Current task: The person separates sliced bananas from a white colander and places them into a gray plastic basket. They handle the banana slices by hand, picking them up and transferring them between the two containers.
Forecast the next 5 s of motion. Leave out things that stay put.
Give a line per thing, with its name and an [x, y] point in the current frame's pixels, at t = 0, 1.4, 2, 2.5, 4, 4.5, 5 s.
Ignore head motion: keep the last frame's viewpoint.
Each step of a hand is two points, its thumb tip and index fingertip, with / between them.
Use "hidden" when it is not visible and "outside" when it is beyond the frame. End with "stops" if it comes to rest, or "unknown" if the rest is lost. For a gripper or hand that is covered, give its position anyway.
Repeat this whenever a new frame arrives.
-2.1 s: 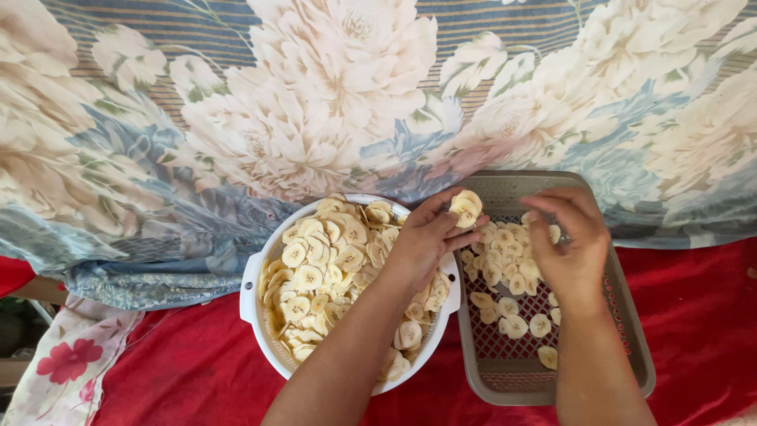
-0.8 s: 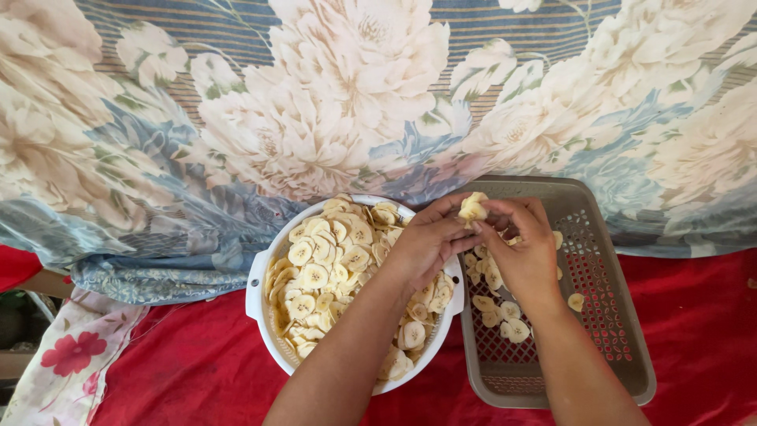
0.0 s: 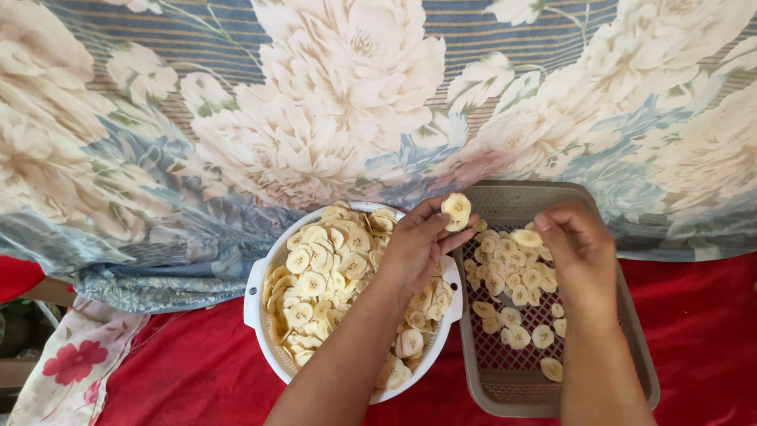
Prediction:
bunch of banana slices: [457, 212] [462, 223] [466, 222] [462, 218] [480, 230] hidden hidden
left hand: [445, 211]/[458, 197] [467, 221]/[471, 210] [454, 215]/[465, 207] [449, 213]/[463, 205] [471, 229]/[479, 223] [433, 204]/[440, 193] [421, 295]/[428, 261]
right hand: [537, 222]/[537, 223] [480, 231]/[481, 209] [491, 227]/[499, 209] [477, 245]/[479, 231] [530, 221]/[529, 213] [554, 210]/[549, 214] [549, 211]/[543, 210]

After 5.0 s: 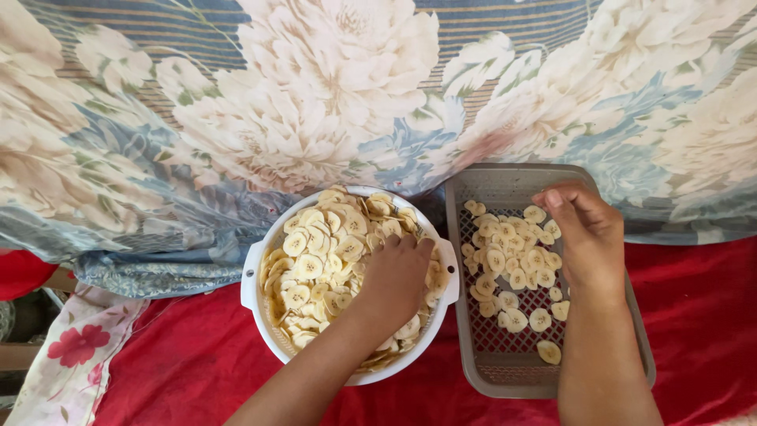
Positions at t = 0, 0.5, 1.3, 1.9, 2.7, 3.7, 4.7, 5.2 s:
bunch of banana slices: hidden [404, 246] [460, 228] [448, 206] [451, 213] stops
left hand: [416, 284]/[423, 250] [404, 251]/[401, 235] [451, 225]/[458, 208] [438, 217]/[439, 191] [445, 225]/[442, 198] [445, 226]/[443, 202] stops
right hand: [551, 196]/[545, 195] [500, 218]/[497, 214] [493, 217]/[487, 209] [517, 203]/[522, 194] [504, 210]/[499, 192] [494, 227]/[494, 209] [457, 243]/[458, 218] [525, 206]/[519, 195]

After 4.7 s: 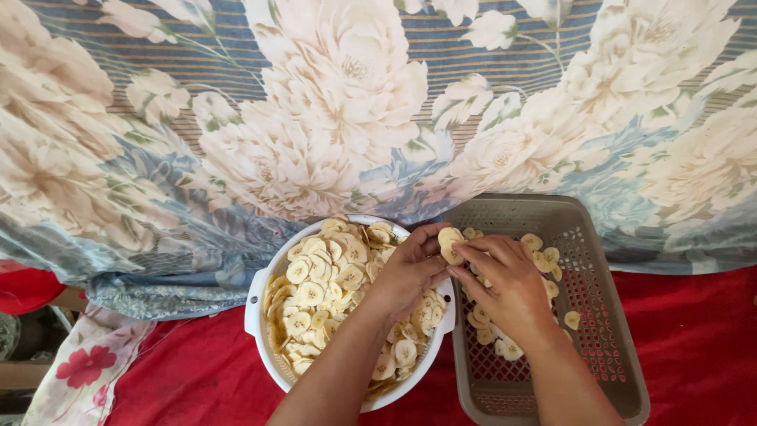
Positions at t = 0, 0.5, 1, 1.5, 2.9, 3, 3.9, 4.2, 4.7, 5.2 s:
bunch of banana slices: [451, 244] [451, 248] [449, 249] [450, 247] [450, 254] [452, 255] [455, 262] stops
left hand: [447, 259]/[450, 230] [445, 254]/[449, 233] [443, 251]/[450, 233] [442, 254]/[450, 229] [448, 253]/[454, 240] [447, 258]/[452, 239] [452, 260]/[459, 248] [455, 259]/[462, 252] [451, 258]/[460, 254] [446, 255]/[457, 247]
right hand: [456, 272]/[457, 248] [520, 237]/[514, 227] [467, 269]/[460, 254] [485, 258]/[491, 241] [458, 270]/[453, 246] [473, 257]/[468, 240] [472, 264]/[463, 246] [472, 263]/[465, 248] [540, 228]/[539, 213] [509, 239]/[504, 227]

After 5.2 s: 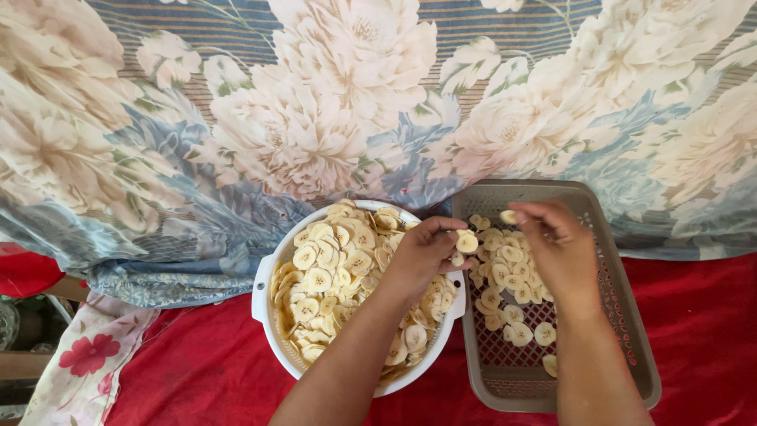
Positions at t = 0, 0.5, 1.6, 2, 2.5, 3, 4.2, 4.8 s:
bunch of banana slices: hidden hidden hidden hidden hidden hidden [331, 241] [320, 227]
left hand: [456, 235]/[466, 228] [449, 229]/[460, 224] [465, 242]/[471, 226] [461, 244]/[467, 224] [452, 239]/[456, 215] [451, 242]/[455, 192] [326, 267]/[333, 231] [321, 231]/[325, 221]
right hand: [519, 219]/[514, 207] [469, 248]/[462, 233] [481, 233]/[476, 225] [534, 213]/[526, 196] [513, 218]/[510, 214] [464, 246]/[461, 235] [442, 264]/[434, 254] [444, 262]/[436, 252]

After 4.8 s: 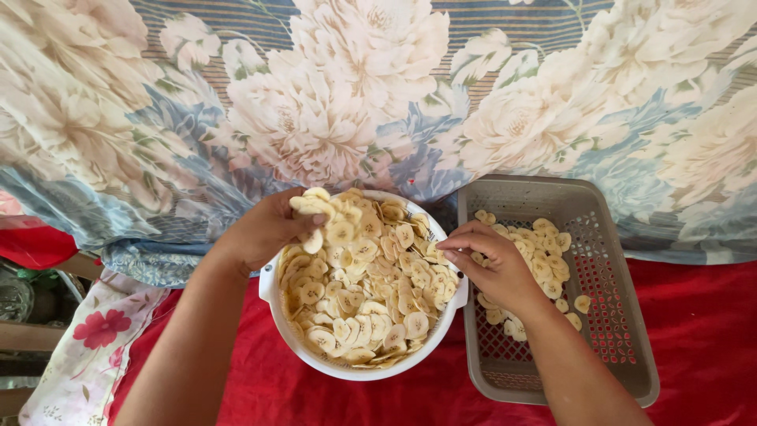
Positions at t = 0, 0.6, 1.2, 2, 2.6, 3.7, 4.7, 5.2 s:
bunch of banana slices: [324, 217] [434, 216] [442, 216] [452, 223] [463, 239] [454, 216] [469, 233] [472, 239]
left hand: [325, 220]/[330, 211] [428, 209]/[437, 204] [443, 214]/[447, 205] [454, 223]/[457, 209] [447, 210]/[472, 218] [437, 213]/[448, 200] [469, 241]/[474, 221] [470, 245]/[466, 223]
right hand: [447, 257]/[439, 247] [455, 253]/[458, 217] [511, 218]/[511, 203] [491, 228]/[488, 214] [477, 229]/[475, 214] [500, 230]/[505, 212] [482, 230]/[485, 206] [509, 220]/[507, 208]

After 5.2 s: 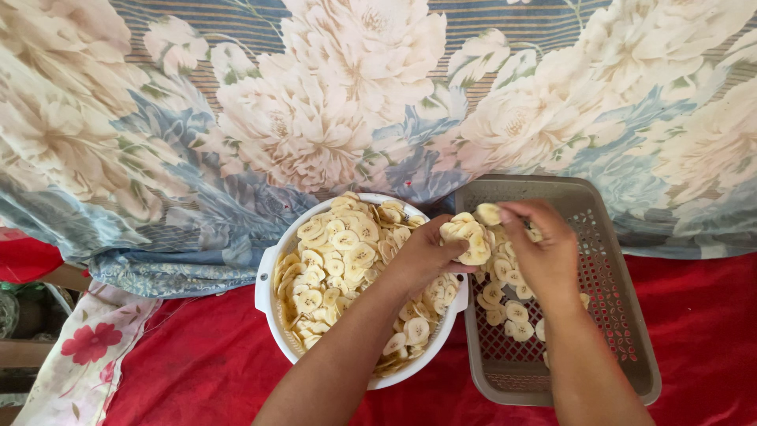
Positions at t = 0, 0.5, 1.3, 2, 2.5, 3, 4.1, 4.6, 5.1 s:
bunch of banana slices: [466, 238] [460, 225] [468, 236] [464, 227] [457, 220] [447, 211] [455, 225] [452, 213] [458, 231]
left hand: [465, 243]/[459, 222] [473, 240]/[469, 214] [471, 250]/[477, 226] [459, 235]/[458, 214] [457, 228]/[458, 207] [440, 214]/[445, 199] [457, 221]/[455, 212] [443, 217]/[447, 201] [459, 223]/[466, 220]
right hand: [502, 217]/[500, 206] [483, 223]/[480, 217] [484, 225]/[483, 208] [542, 203]/[545, 198] [471, 238]/[472, 222] [488, 234]/[490, 220] [484, 222]/[478, 205] [512, 211]/[513, 206] [472, 231]/[470, 210]

